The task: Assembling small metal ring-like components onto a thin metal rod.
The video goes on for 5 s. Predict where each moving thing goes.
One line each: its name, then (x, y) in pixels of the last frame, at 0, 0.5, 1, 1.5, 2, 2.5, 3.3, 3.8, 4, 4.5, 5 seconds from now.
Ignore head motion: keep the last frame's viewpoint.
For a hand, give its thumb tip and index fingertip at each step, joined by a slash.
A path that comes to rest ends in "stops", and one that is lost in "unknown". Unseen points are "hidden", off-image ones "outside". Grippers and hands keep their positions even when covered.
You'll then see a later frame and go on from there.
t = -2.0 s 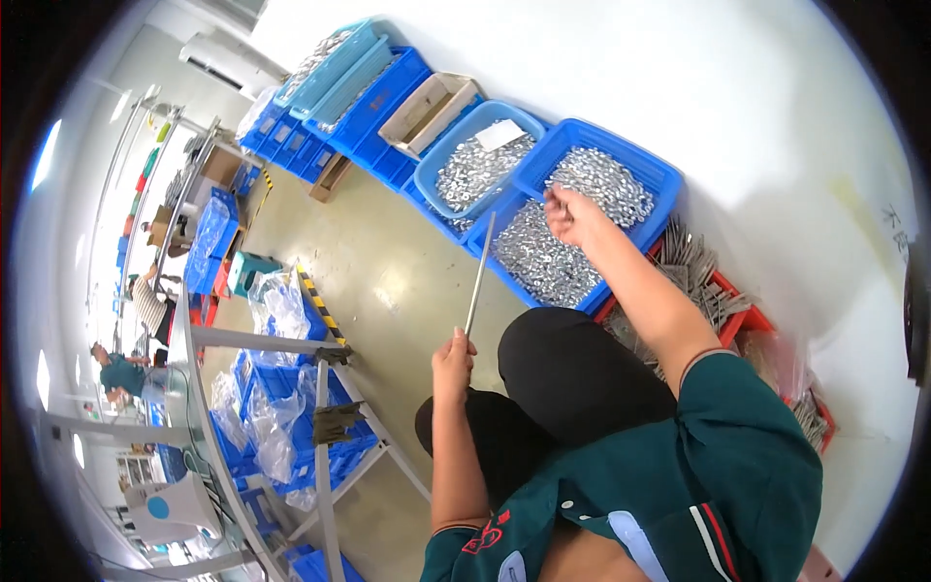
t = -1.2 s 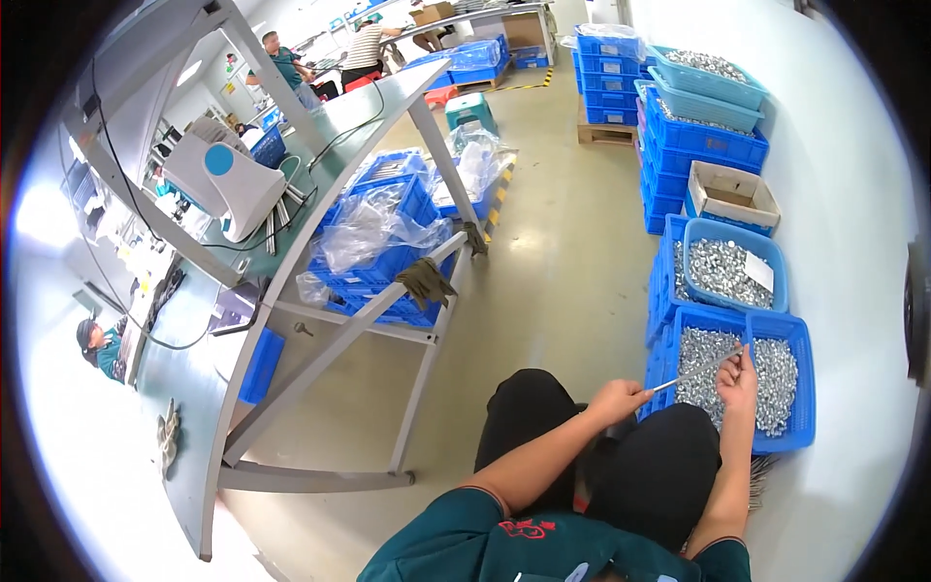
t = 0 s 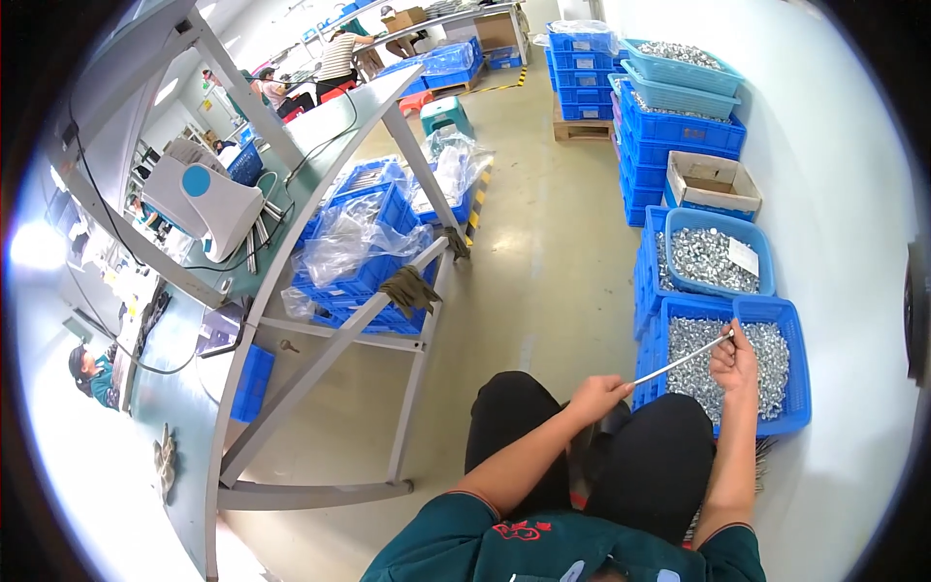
handful of small metal rings: (730, 346) (707, 368) (702, 367) (721, 350) (722, 353) (691, 374) (724, 346) (722, 345) (718, 351) (712, 363) (722, 355)
right hand: (737, 319)/(728, 331) (702, 348)/(696, 345) (701, 346)/(698, 346) (727, 334)/(722, 333) (730, 331)/(722, 332) (683, 354)/(678, 356) (734, 323)/(725, 330) (728, 324)/(717, 329) (679, 348)/(670, 351) (712, 345)/(709, 343) (731, 335)/(721, 338)

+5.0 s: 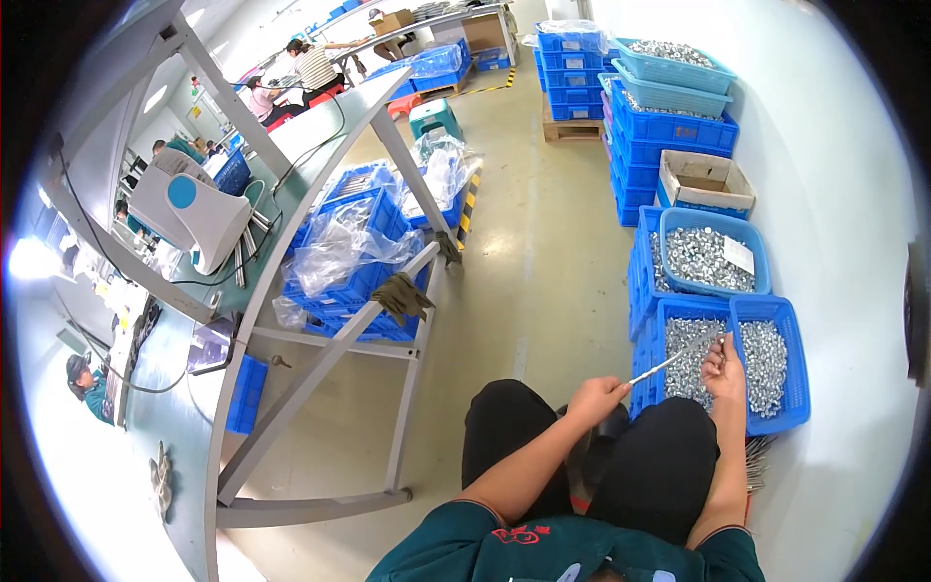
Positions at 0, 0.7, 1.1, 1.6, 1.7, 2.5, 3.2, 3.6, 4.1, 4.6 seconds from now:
right hand: (727, 335)/(718, 338) (728, 330)/(721, 332) (674, 352)/(675, 357) (708, 353)/(706, 346) (713, 345)/(711, 340) (729, 336)/(721, 338) (724, 334)/(719, 338) (707, 336)/(704, 343) (709, 342)/(704, 345) (726, 329)/(721, 331)

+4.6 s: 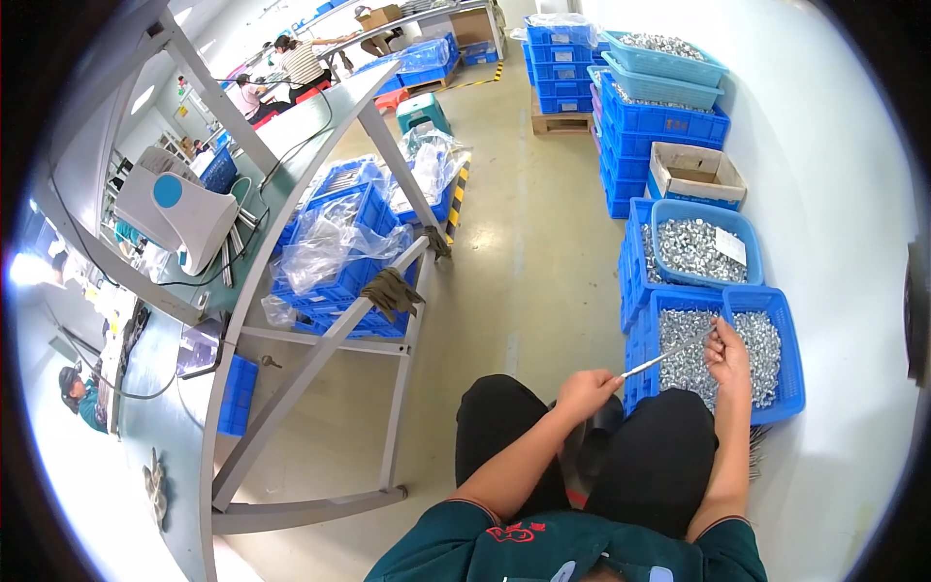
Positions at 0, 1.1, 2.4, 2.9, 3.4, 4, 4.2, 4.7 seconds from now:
handful of small metal rings: (716, 338) (724, 330) (721, 328) (723, 325) (726, 317) stops
right hand: (721, 320)/(716, 322) (734, 313)/(724, 322) (727, 310)/(721, 325) (727, 311)/(722, 319) (736, 308)/(718, 313) (737, 307)/(719, 319) (734, 304)/(717, 316) (737, 307)/(731, 310)

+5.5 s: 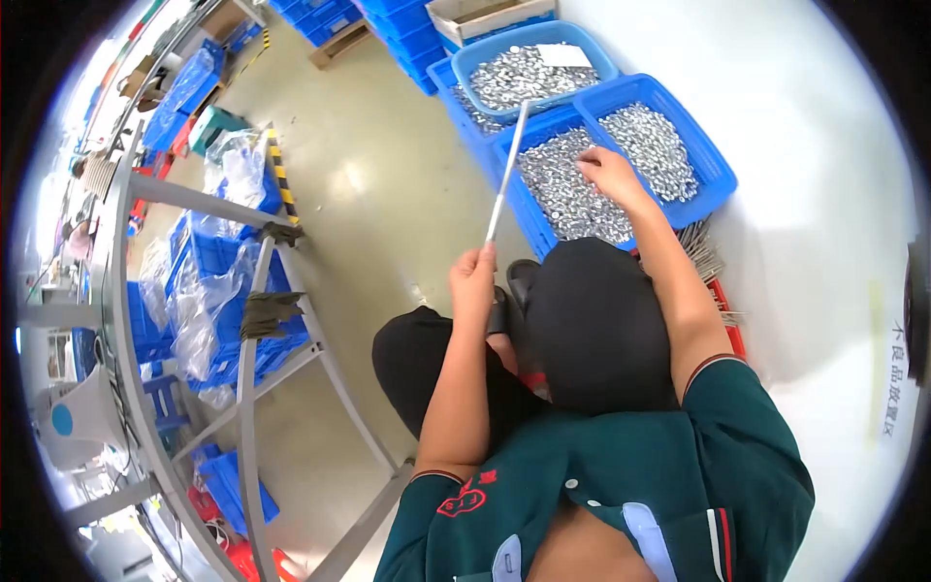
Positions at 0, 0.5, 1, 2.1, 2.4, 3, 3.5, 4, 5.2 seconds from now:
thin metal rod: (506, 178) (513, 186) (519, 189) (533, 213) (535, 217) (535, 203) (537, 201) (535, 204) (540, 212)
handful of small metal rings: hidden hidden (563, 191) (584, 178) (582, 176) (577, 171) (590, 173) (592, 168) (594, 166)
left hand: (489, 243)/(495, 267) (492, 250)/(496, 276) (500, 248)/(503, 274) (504, 265)/(503, 289) (507, 266)/(505, 287) (505, 257)/(501, 279) (506, 257)/(505, 280) (503, 262)/(501, 285) (502, 267)/(495, 286)
right hand: (577, 171)/(578, 166) (559, 231)/(545, 212) (563, 190)/(567, 188) (578, 156)/(570, 160) (579, 159)/(569, 157) (560, 160)/(560, 165) (585, 139)/(576, 157) (584, 139)/(580, 149) (577, 134)/(577, 156)

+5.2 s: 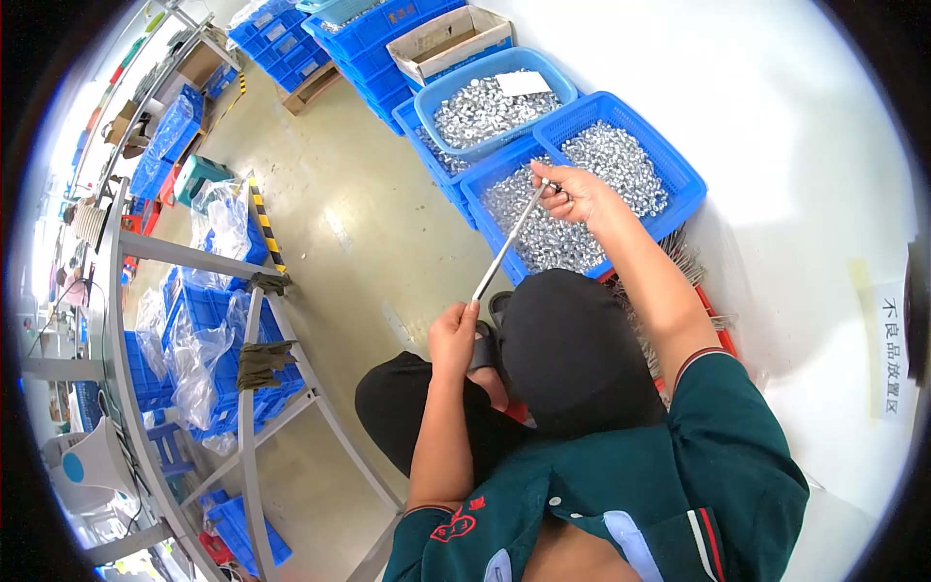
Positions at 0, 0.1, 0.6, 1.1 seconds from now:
handful of small metal rings: (556, 191) (552, 189) (514, 236) (546, 207)
right hand: (536, 161)/(539, 182) (537, 159)/(537, 181) (500, 225)/(495, 238) (538, 189)/(528, 193)

